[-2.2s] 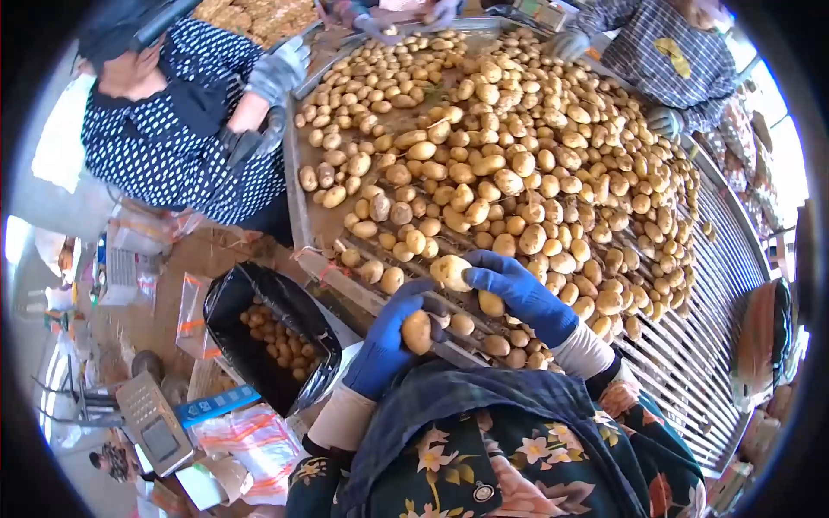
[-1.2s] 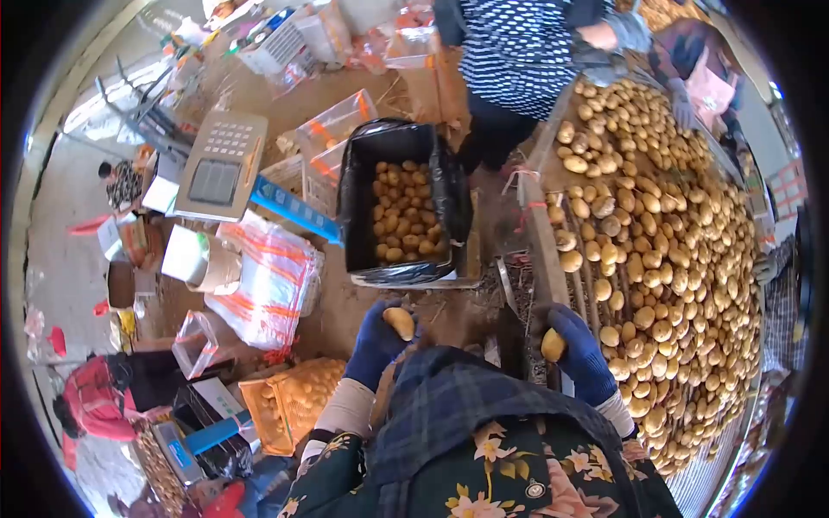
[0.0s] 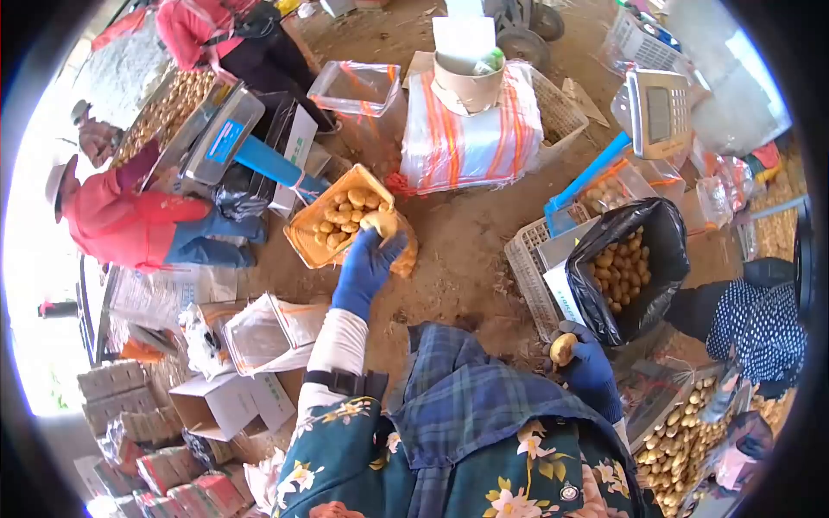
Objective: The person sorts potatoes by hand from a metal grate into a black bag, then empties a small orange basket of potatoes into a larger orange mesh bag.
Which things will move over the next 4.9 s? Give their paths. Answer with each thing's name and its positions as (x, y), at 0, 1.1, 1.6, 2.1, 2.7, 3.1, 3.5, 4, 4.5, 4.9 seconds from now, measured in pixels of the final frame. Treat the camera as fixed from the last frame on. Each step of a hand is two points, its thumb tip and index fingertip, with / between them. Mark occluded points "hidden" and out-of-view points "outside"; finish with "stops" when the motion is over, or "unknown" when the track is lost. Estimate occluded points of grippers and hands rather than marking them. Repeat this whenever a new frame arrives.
yellowish potato: (563, 348) (254, 348) hidden hidden hidden hidden hidden hidden hidden hidden
oblong golden potato: hidden hidden hidden hidden hidden hidden (657, 451) (657, 452) (637, 462) (644, 453)
oblong golden potato: hidden hidden hidden hidden hidden hidden hidden (648, 488) (649, 479) (645, 459)
left hand: (376, 234)/(386, 226) (243, 353)/(270, 345) (453, 235)/(461, 243) (626, 349)/(624, 350) (654, 450)/(657, 449) (654, 448)/(657, 448) (663, 452)/(668, 447) (671, 445)/(662, 450) (653, 460)/(644, 465) (661, 446)/(651, 462)
right hand: (574, 348)/(560, 327) (498, 352)/(486, 334) (555, 370)/(556, 351) (603, 468)/(607, 457) (629, 487)/(641, 480) (640, 469)/(652, 466) (653, 467)/(665, 462) (645, 490)/(650, 491) (645, 479)/(656, 477) (633, 517)/outside

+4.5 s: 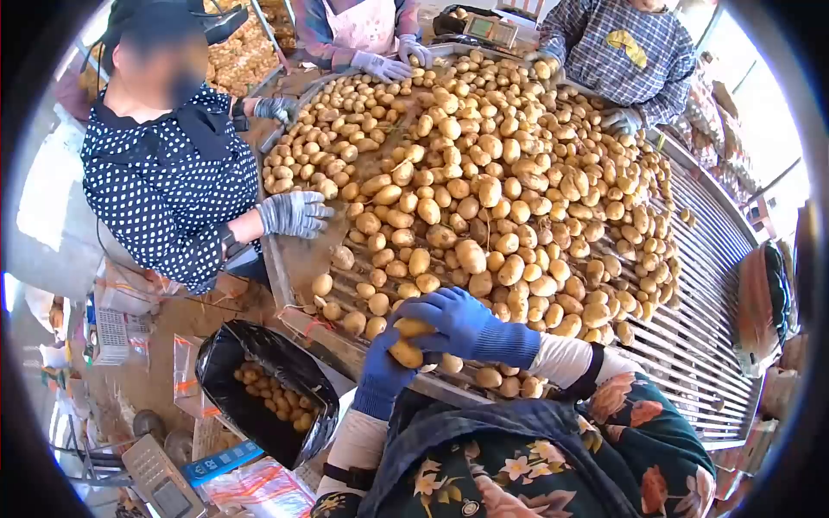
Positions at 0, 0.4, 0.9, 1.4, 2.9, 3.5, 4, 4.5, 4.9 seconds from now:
oblong golden potato: (405, 352) (389, 349) (389, 346) (384, 344) (350, 449) (327, 502) outside hidden hidden
oblong golden potato: (414, 325) (399, 329) (398, 323) (394, 319) (330, 434) (308, 493) outside hidden hidden
left hand: (391, 328)/(411, 305) (371, 313)/(400, 305) (373, 310)/(391, 305) (350, 311)/(384, 289) (306, 442)/(317, 420) (301, 507)/(299, 488) outside outside (299, 473)/(309, 457)
right hand: (418, 334)/(406, 308) (499, 206)/(497, 183) (465, 231)/(458, 213) (448, 265)/(431, 238) (380, 415)/(353, 385) (408, 383)/(383, 379) (406, 377)/(391, 377) (409, 378)/(397, 374) (411, 396)/(391, 389)

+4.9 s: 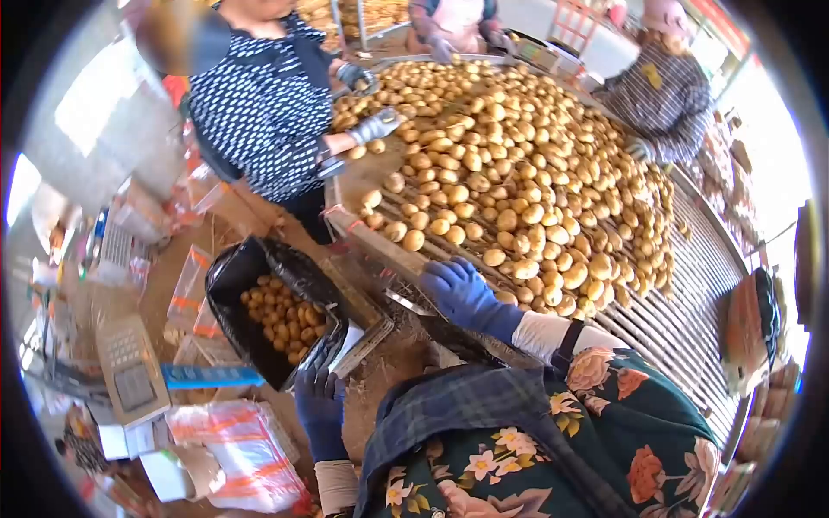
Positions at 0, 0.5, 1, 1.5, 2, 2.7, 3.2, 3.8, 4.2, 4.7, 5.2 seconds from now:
oval tan potato: hidden hidden hidden (534, 199) (464, 275) (485, 279) (478, 263) (513, 273) (493, 278) (506, 288) (517, 273)
oval tan potato: hidden hidden hidden hidden (540, 232) (514, 250) (492, 245) (503, 258) (509, 267) hidden hidden
round tan potato: hidden hidden hidden hidden hidden hidden (528, 246) (515, 251) (490, 249) (526, 263) (533, 268)
left hand: (296, 380)/(310, 368) (342, 304)/(364, 293) (394, 263)/(419, 257) (430, 248)/(454, 244) (451, 250)/(468, 259) (482, 249)/(496, 248) (449, 217)/(499, 221) (529, 273)/(518, 245) (476, 234)/(510, 254) (514, 250)/(524, 265) (531, 252)/(537, 263)
right hand: (440, 295)/(425, 280) (539, 263)/(538, 256) (525, 257)/(521, 250) (535, 211)/(536, 191) (534, 244)/(533, 223) (534, 252)/(534, 234) (536, 236)/(539, 218) (514, 265)/(516, 234) (599, 251)/(600, 242) (531, 268)/(528, 242) (566, 228)/(563, 227)

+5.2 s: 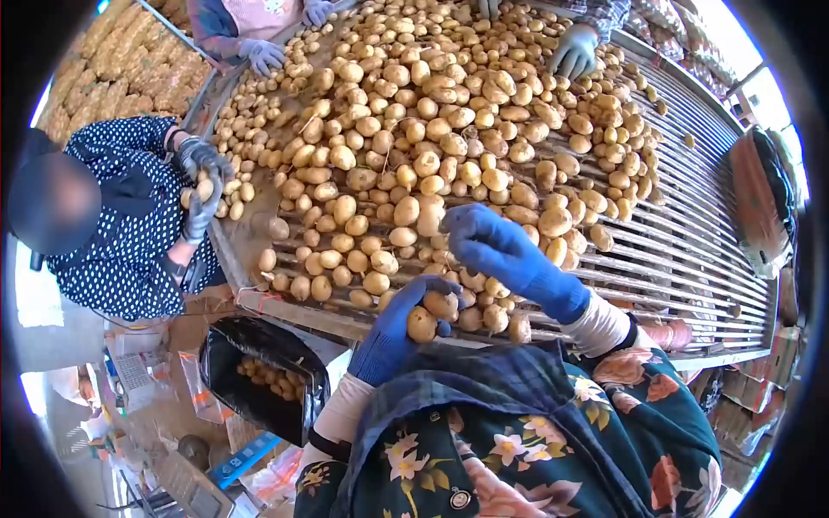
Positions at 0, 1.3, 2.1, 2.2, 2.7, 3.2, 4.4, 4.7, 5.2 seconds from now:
oval tan potato: (421, 324) (393, 338) (403, 341) (396, 343) (387, 335) (385, 335) (378, 330) (323, 362) (277, 413)
oval tan potato: hidden (412, 315) (428, 326) (419, 327) (405, 316) (403, 317) (398, 310) (333, 340) (270, 398)
round tan potato: (440, 304) (383, 296) (404, 301) (394, 304) (377, 300) (376, 299) (365, 297) (303, 335) (258, 408)
round golden potato: hidden hidden (437, 291) (428, 296) (412, 291) (410, 290) (399, 285) (324, 315) (262, 392)
long knobby potato: hidden hidden hidden hidden (556, 223) (556, 222) (493, 274) (473, 280) (455, 279)
rounded tan potato: hidden hidden hidden hidden hidden hidden (515, 304) (498, 305) (482, 302)
left hand: (428, 289)/(449, 287) (356, 287)/(402, 280) (378, 290)/(425, 274) (369, 292)/(416, 275) (346, 288)/(394, 274) (344, 289)/(390, 275) (332, 288)/(380, 268) (279, 336)/(306, 308) (249, 415)/(256, 397)
right hand: (462, 244)/(458, 241) (513, 230)/(507, 213) (453, 304)/(439, 266) (472, 292)/(462, 258) (559, 239)/(563, 206) (577, 207)/(548, 206) (521, 262)/(481, 260) (493, 262)/(467, 285) (471, 267)/(452, 288)

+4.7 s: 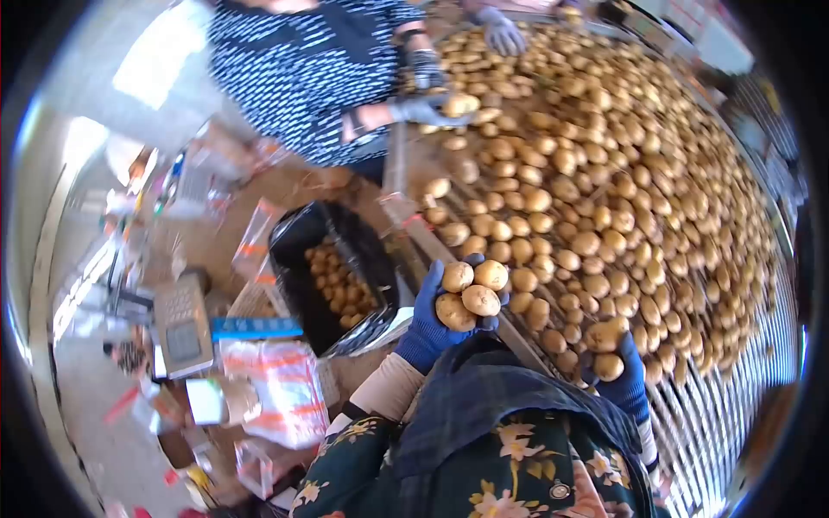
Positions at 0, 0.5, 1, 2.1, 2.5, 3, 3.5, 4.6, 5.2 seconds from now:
oval tan potato: (455, 312) (334, 318) hidden hidden hidden hidden hidden hidden hidden
oval tan potato: (481, 300) (340, 301) hidden hidden hidden hidden hidden hidden hidden
round tan potato: (456, 276) (320, 301) hidden hidden hidden hidden hidden hidden hidden
round golden potato: (490, 275) (336, 290) hidden hidden hidden hidden hidden hidden hidden
long knobby potato: (605, 334) (593, 323) (556, 297) (492, 249) (512, 261) stops
rounded tan potato: (607, 366) (598, 356) (561, 330) (494, 284) hidden hidden hidden hidden hidden
large tan potato: hidden hidden hidden hidden hidden (598, 154) (628, 177) (585, 145) hidden
left hand: (431, 260)/(479, 257) (306, 300)/(326, 290) (387, 285)/(418, 276) (491, 244)/(507, 237) (528, 270)/(518, 239) stops
right hand: (630, 332)/(596, 334) (613, 324)/(584, 328) (572, 303)/(556, 289) (622, 269)/(618, 257) (612, 179)/(612, 173) (593, 187)/(602, 166) (643, 181)/(635, 164) (583, 153)/(582, 144) (561, 201)/(569, 181)

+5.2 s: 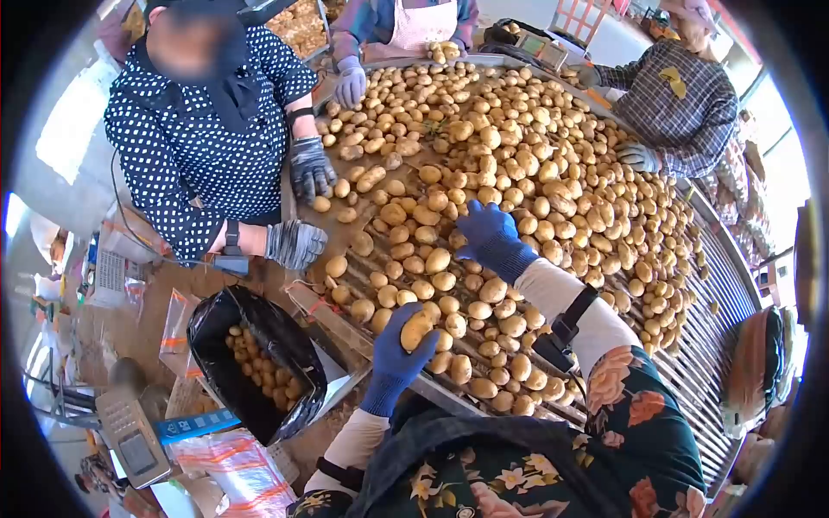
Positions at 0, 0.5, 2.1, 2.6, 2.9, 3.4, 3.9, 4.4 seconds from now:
long knobby potato: (417, 329) (418, 328) (314, 395) (274, 478) (277, 501) (260, 517) outside outside
rounded tan potato: hidden hidden (335, 417) (294, 478) (294, 500) (273, 515) outside outside
large tan potato: hidden hidden (369, 377) (255, 392) hidden hidden hidden hidden
small tan potato: hidden hidden (397, 400) (280, 401) hidden hidden hidden hidden
left hand: (436, 334)/(418, 308) (438, 335)/(420, 307) (296, 401)/(321, 376) (262, 488)/(268, 463) (266, 512)/(268, 489) outside/(247, 508) outside outside
right hand: (461, 254)/(466, 231) (458, 257)/(454, 233) (368, 379)/(360, 362) (254, 391)/(250, 384) (254, 361)/(256, 345) (365, 361)/(343, 335) (358, 333)/(365, 287) (358, 346)/(364, 300)

